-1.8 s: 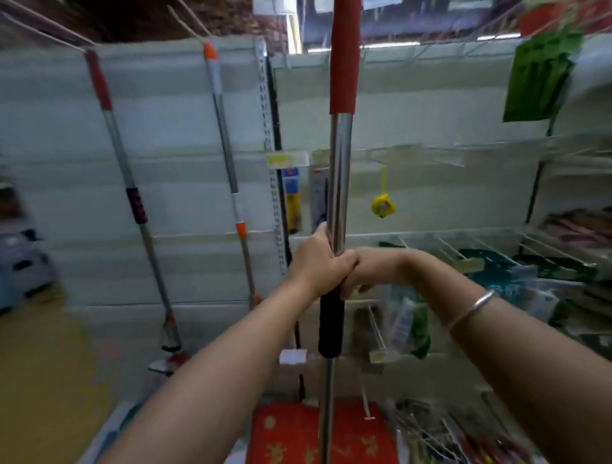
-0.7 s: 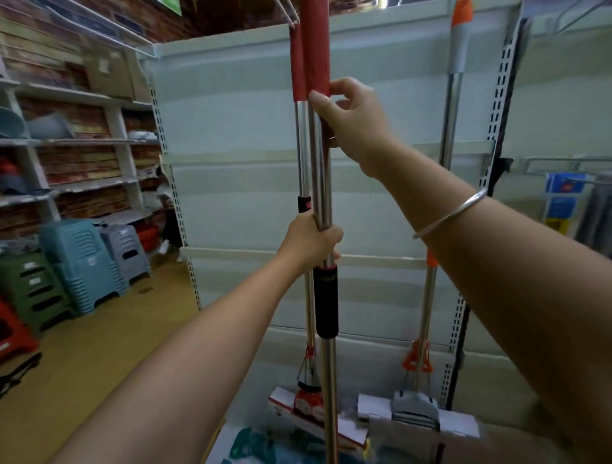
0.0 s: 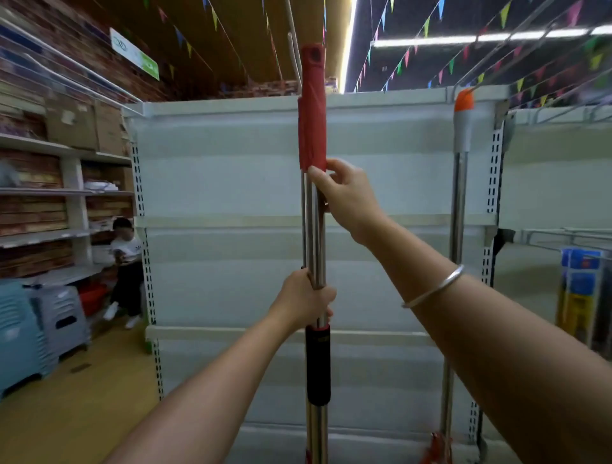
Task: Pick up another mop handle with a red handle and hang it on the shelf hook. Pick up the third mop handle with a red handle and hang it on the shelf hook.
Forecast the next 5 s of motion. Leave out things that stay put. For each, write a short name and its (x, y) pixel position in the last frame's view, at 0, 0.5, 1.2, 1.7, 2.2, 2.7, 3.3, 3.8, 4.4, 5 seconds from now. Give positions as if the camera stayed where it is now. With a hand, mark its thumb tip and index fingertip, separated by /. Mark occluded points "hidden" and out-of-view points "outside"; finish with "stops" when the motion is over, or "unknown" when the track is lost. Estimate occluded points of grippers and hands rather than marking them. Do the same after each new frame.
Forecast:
red-handled mop with plain black grip: (318, 365) (305, 334) (298, 323) (301, 310) (304, 299) stops
left hand: (327, 289)/(326, 291) (317, 260)/(316, 266) (309, 249)/(310, 254) (311, 250)/(312, 255) (313, 246)/(312, 249) (313, 244)/(309, 244) (353, 304)/(344, 300) outside outside outside
right hand: (309, 167)/(306, 167) (292, 134)/(289, 142) (287, 137)/(290, 151) (294, 154)/(296, 165) (297, 162)/(300, 171) (300, 162)/(299, 167) (381, 293)/(388, 283) outside unknown

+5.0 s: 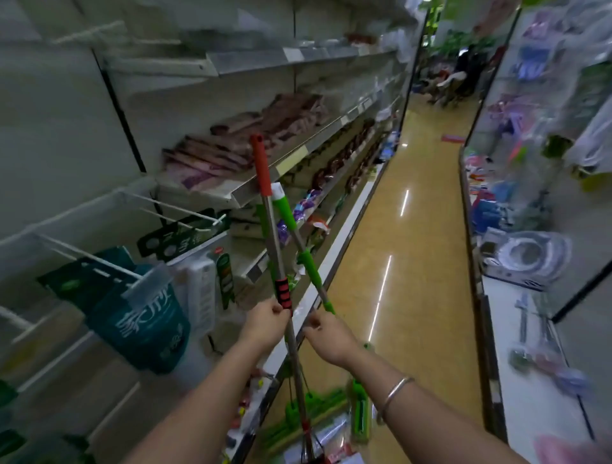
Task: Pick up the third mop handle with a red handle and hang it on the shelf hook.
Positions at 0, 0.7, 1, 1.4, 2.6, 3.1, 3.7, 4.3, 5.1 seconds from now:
red-handled mop with red-and-black grip: (283, 295) (285, 304) (286, 308) (299, 330) hidden hidden hidden hidden hidden
left hand: (289, 308)/(288, 315) (288, 256)/(276, 261) (282, 252)/(284, 260) (297, 270)/(293, 272) unknown
right hand: (306, 326)/(304, 328) (282, 287)/(286, 284) (278, 291)/(279, 285) (300, 290)/(293, 285) unknown

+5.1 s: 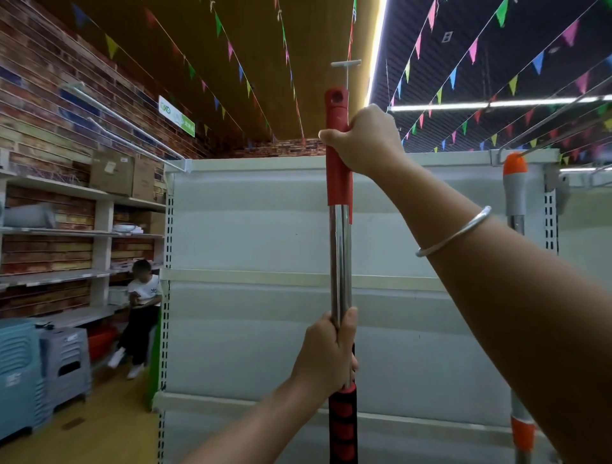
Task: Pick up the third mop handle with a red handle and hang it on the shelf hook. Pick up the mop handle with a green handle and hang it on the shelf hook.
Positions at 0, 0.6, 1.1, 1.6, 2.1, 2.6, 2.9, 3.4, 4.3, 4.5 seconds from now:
red-handled mop with red-and-black grip: (342, 428) (338, 427) (342, 402) (343, 395) (345, 411) (348, 417) (343, 402) stops
left hand: (354, 307)/(351, 334) (354, 308)/(352, 333) (354, 301)/(351, 325) (354, 298)/(353, 320) (354, 302)/(355, 326) (364, 323)/(342, 286) (464, 370)/(447, 334) outside unknown
right hand: (318, 127)/(341, 138) (324, 130)/(346, 144) (331, 153)/(349, 166) (332, 164)/(347, 174) (326, 179)/(338, 181) (335, 202)/(345, 214) (423, 257)/(435, 276) unknown

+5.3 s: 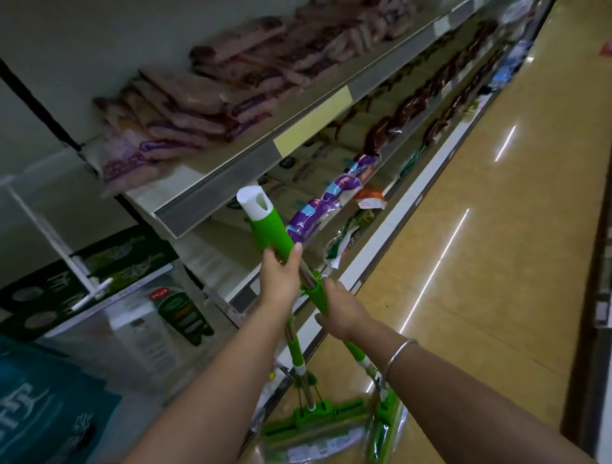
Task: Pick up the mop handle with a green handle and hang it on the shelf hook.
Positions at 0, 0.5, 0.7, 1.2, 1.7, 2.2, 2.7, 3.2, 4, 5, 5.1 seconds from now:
green-handled mop with white tip: (321, 298) (354, 329) (395, 375) outside hidden hidden hidden hidden hidden hidden hidden
left hand: (298, 241)/(287, 240) (348, 280)/(336, 283) (418, 316)/(392, 307) unknown
right hand: (317, 313)/(320, 279) (344, 342)/(350, 316) (382, 379)/(380, 363) outside unknown

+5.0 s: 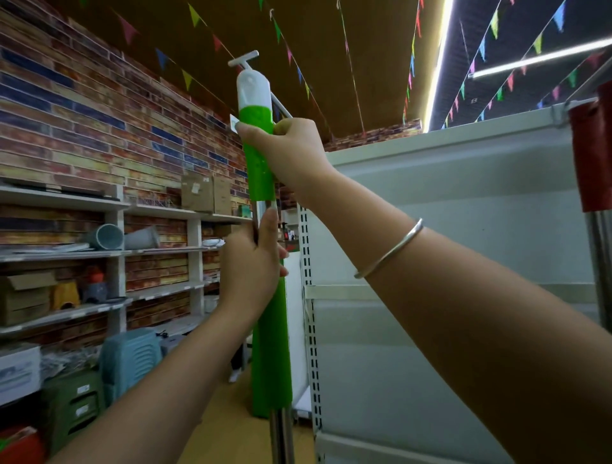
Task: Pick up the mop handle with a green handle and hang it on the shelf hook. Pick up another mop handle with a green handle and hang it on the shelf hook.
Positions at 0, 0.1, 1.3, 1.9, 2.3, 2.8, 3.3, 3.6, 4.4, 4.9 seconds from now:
green-handled mop with white tip: (274, 344) (276, 348) (324, 321) (331, 312) (335, 317) stops
left hand: (270, 205)/(281, 241) (273, 209)/(283, 245) (319, 226)/(326, 248) (329, 229)/(333, 250) (335, 278)/(322, 291) (587, 407)/(554, 428) unknown
right hand: (235, 124)/(254, 143) (235, 131)/(254, 150) (302, 188)/(316, 196) (313, 196)/(323, 203) (339, 232)/(342, 238) (581, 327)/(568, 338) unknown

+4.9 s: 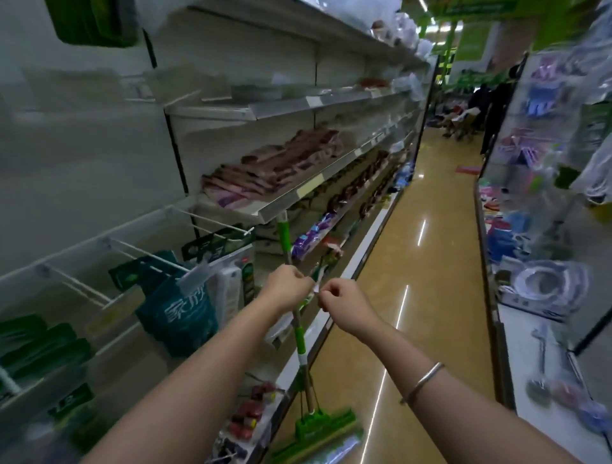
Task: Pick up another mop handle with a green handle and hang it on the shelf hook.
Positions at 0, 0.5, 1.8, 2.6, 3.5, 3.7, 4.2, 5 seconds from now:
green-handled mop with white tip: (294, 297) (294, 290) (302, 322) (256, 383) hidden hidden hidden hidden
left hand: (311, 276)/(311, 287) (297, 240)/(294, 241) (304, 266)/(306, 265) (271, 332)/(274, 342) unknown
right hand: (321, 290)/(316, 300) (310, 251)/(306, 257) (291, 255)/(294, 252) (234, 309)/(236, 300) unknown

